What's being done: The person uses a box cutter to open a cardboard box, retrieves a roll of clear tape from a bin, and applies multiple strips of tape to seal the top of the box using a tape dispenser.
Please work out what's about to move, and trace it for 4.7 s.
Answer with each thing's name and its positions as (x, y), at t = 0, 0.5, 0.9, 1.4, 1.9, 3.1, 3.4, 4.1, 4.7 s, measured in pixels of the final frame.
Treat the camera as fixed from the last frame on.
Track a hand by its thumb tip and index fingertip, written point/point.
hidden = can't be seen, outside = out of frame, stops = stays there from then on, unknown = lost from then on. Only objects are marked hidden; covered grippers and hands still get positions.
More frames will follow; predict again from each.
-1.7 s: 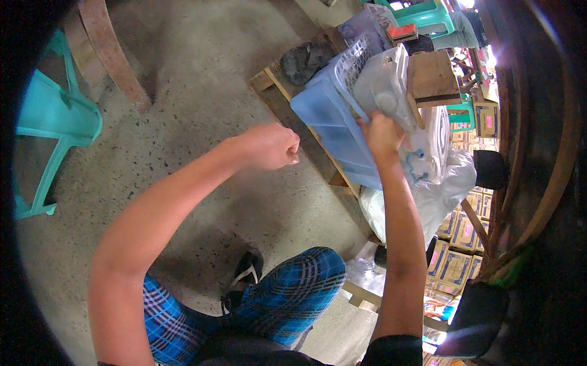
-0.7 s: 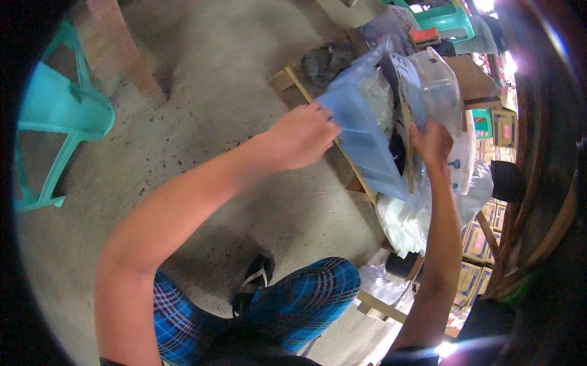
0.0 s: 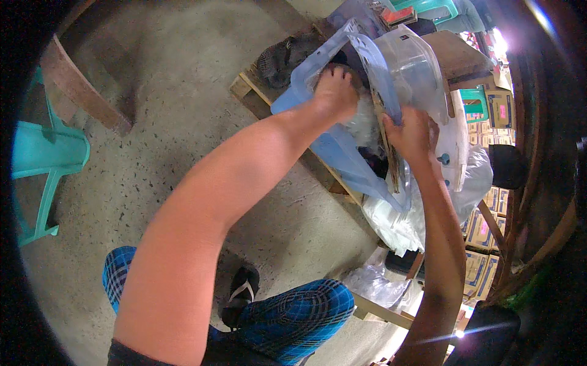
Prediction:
blue plastic storage bin: (338, 128) (335, 125) (331, 131) (342, 140) (311, 110) hidden hidden hidden hidden
clear plastic container: (413, 73) (411, 73) (398, 55) (404, 73) (375, 76) hidden hidden hidden hidden
crumpled clear plastic bag: (360, 119) (378, 166) (369, 152) (369, 152) hidden hidden hidden hidden hidden
roll of clear packing tape: hidden (338, 92) (328, 80) hidden hidden hidden hidden hidden hidden
left hand: (344, 102)/(347, 91) (376, 159)/(368, 154) (316, 94)/(317, 83) (355, 125)/(356, 113) (311, 180)/(320, 164) unknown
right hand: (384, 119)/(395, 116) (385, 119)/(398, 118) (369, 106)/(381, 102) (380, 120)/(391, 112) (335, 140)/(359, 113) unknown

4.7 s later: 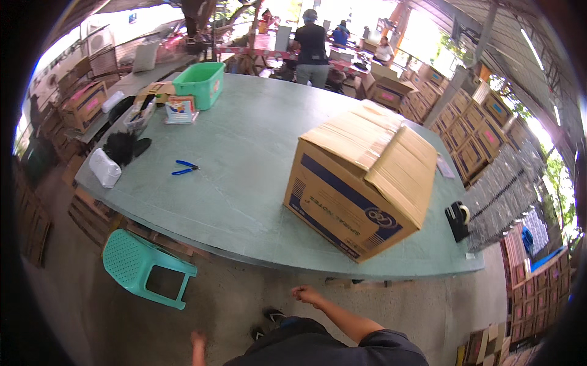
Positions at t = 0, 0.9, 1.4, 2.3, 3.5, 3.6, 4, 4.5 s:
strip of clear tape: hidden hidden hidden hidden (446, 261) (442, 264) (432, 219) (400, 136)
left hand: (203, 333)/(201, 331) (240, 322)/(241, 321) (353, 317)/(351, 314) (455, 224)/(450, 228) (409, 300)/(406, 304) (407, 301)/(404, 305) (438, 281)/(431, 282) (383, 149)/(376, 164)
right hand: (294, 293)/(291, 292) (315, 330)/(316, 327) (434, 273)/(436, 270) (447, 240)/(460, 234) (459, 231)/(450, 234) (457, 230)/(449, 234) (477, 216)/(474, 215) (435, 101)/(432, 101)

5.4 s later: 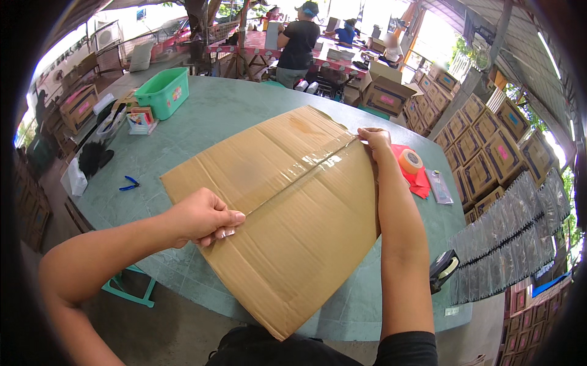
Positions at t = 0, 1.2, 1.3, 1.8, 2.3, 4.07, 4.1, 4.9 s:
strip of clear tape: (301, 172) (298, 209) (329, 220) (431, 236) (431, 236) hidden hidden hidden
strip of clear tape: hidden hidden hidden hidden (414, 290) (289, 166) (288, 169) (292, 171)
left hand: (245, 217)/(229, 233) (258, 349)/(242, 342) outside (431, 274)/(426, 270) (416, 306)/(407, 310) (207, 229)/(200, 207) (209, 226)/(203, 205) (220, 233)/(212, 213)
right hand: (358, 130)/(359, 131) (231, 279)/(229, 227) (257, 303)/(241, 263) (466, 307)/(461, 304) (439, 292)/(422, 291) (347, 114)/(351, 117) (345, 115)/(350, 118) (353, 129)/(357, 133)

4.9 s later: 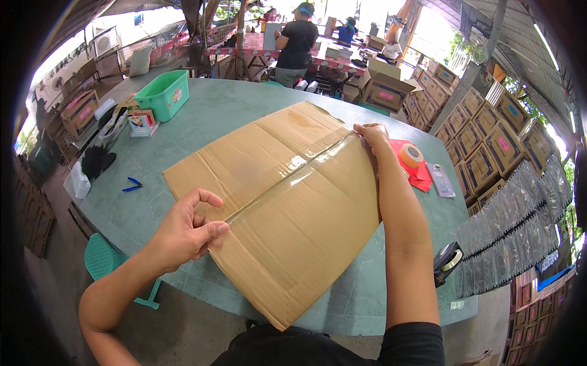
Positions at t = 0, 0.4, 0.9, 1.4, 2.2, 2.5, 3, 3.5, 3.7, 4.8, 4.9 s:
strip of clear tape: (295, 168) (293, 172) (295, 174) (287, 165) (256, 143) (256, 143) hidden hidden hidden hidden hidden
strip of clear tape: hidden hidden hidden hidden hidden hidden (367, 351) (388, 329) (361, 338) (270, 174) (294, 175)
left hand: (227, 225)/(219, 206) (226, 230)/(215, 214) (211, 247)/(195, 241) outside/(310, 364) (441, 264)/(428, 269) (451, 270)/(442, 271) outside outside outside (181, 236)/(179, 244) (200, 232)/(196, 239)
right hand: (354, 126)/(359, 129) (356, 131)/(363, 134) (354, 127)/(360, 131) (264, 240)/(268, 201) (441, 313)/(436, 312) (431, 298)/(424, 297) (445, 274)/(428, 272) (422, 282)/(424, 287) (460, 247)/(456, 247) (340, 124)/(343, 126) (363, 137)/(366, 138)

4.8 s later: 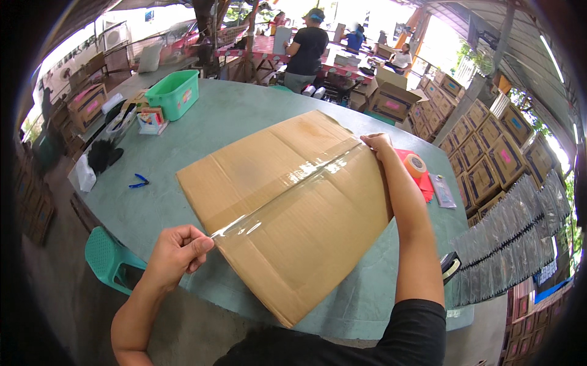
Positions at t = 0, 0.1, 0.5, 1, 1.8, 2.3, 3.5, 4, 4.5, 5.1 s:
strip of clear tape: (295, 183) (318, 185) (307, 187) (285, 197) (302, 170) (302, 170) hidden hidden hidden hidden
strip of clear tape: hidden hidden hidden hidden hidden hidden (369, 338) (333, 270) (308, 179) (317, 185)
left hand: (211, 240)/(207, 247) (230, 237)/(225, 243) (222, 235)/(217, 245) (233, 246)/(221, 250) (385, 334)/(391, 331) (448, 282)/(439, 283) outside (233, 346)/(231, 350) (216, 244)/(212, 257) (233, 240)/(230, 252)
right hand: (362, 137)/(365, 139) (383, 151)/(385, 151) (380, 129)/(381, 141) (314, 173)/(331, 148) (402, 365)/(399, 352) outside/(423, 361) (426, 293)/(427, 295) (458, 205)/(455, 200) (388, 132)/(390, 133) (383, 138)/(385, 147)

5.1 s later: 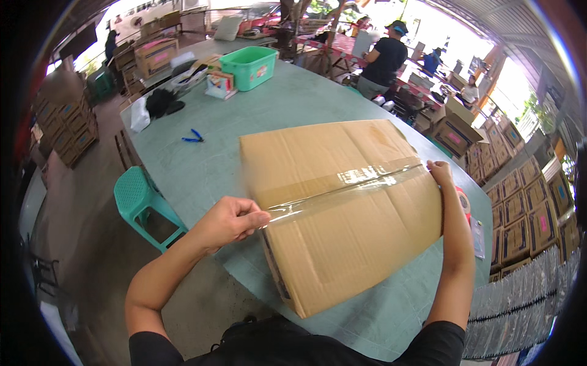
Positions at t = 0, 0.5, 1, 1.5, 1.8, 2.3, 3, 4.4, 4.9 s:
strip of clear tape: (353, 188) (331, 183) (353, 176) (337, 151) (337, 151) hidden hidden hidden hidden
strip of clear tape: hidden hidden hidden hidden hidden (382, 355) (358, 357) (348, 181) (348, 186)
left hand: (269, 216)/(261, 227) (253, 239)/(236, 245) (275, 312)/(265, 309) (427, 323)/(424, 319) (447, 317)/(440, 316) outside outside (247, 206)/(241, 213) (250, 203)/(245, 211)
right hand: (426, 158)/(426, 167) (329, 206)/(352, 173) (270, 257)/(261, 227) outside outside (445, 327)/(430, 318) (439, 316)/(431, 316) (422, 150)/(419, 152) (419, 163)/(422, 166)

